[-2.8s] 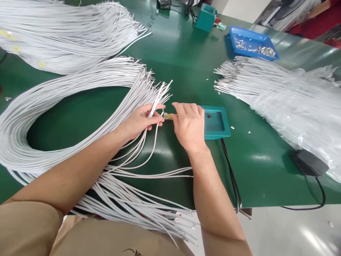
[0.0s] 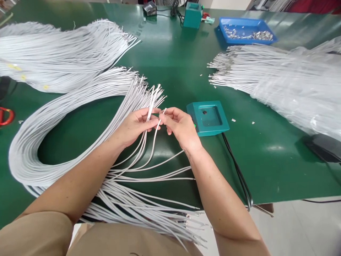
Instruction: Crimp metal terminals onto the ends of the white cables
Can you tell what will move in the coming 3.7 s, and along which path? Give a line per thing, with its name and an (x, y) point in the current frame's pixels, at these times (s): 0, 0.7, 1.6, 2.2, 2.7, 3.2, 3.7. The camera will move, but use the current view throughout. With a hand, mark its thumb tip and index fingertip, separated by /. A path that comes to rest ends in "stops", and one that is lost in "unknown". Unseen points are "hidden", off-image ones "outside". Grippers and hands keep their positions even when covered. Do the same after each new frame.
left hand: (162, 120)/(163, 113) (161, 123)/(151, 122) (162, 123)/(167, 110) (160, 121)/(163, 112) (158, 121)/(157, 111) (160, 125)/(159, 115) (158, 123)/(156, 114)
right hand: (158, 112)/(161, 117) (163, 113)/(168, 123) (165, 109)/(166, 119) (165, 113)/(162, 121) (176, 118)/(171, 116) (175, 116)/(171, 118) (186, 108)/(187, 98)

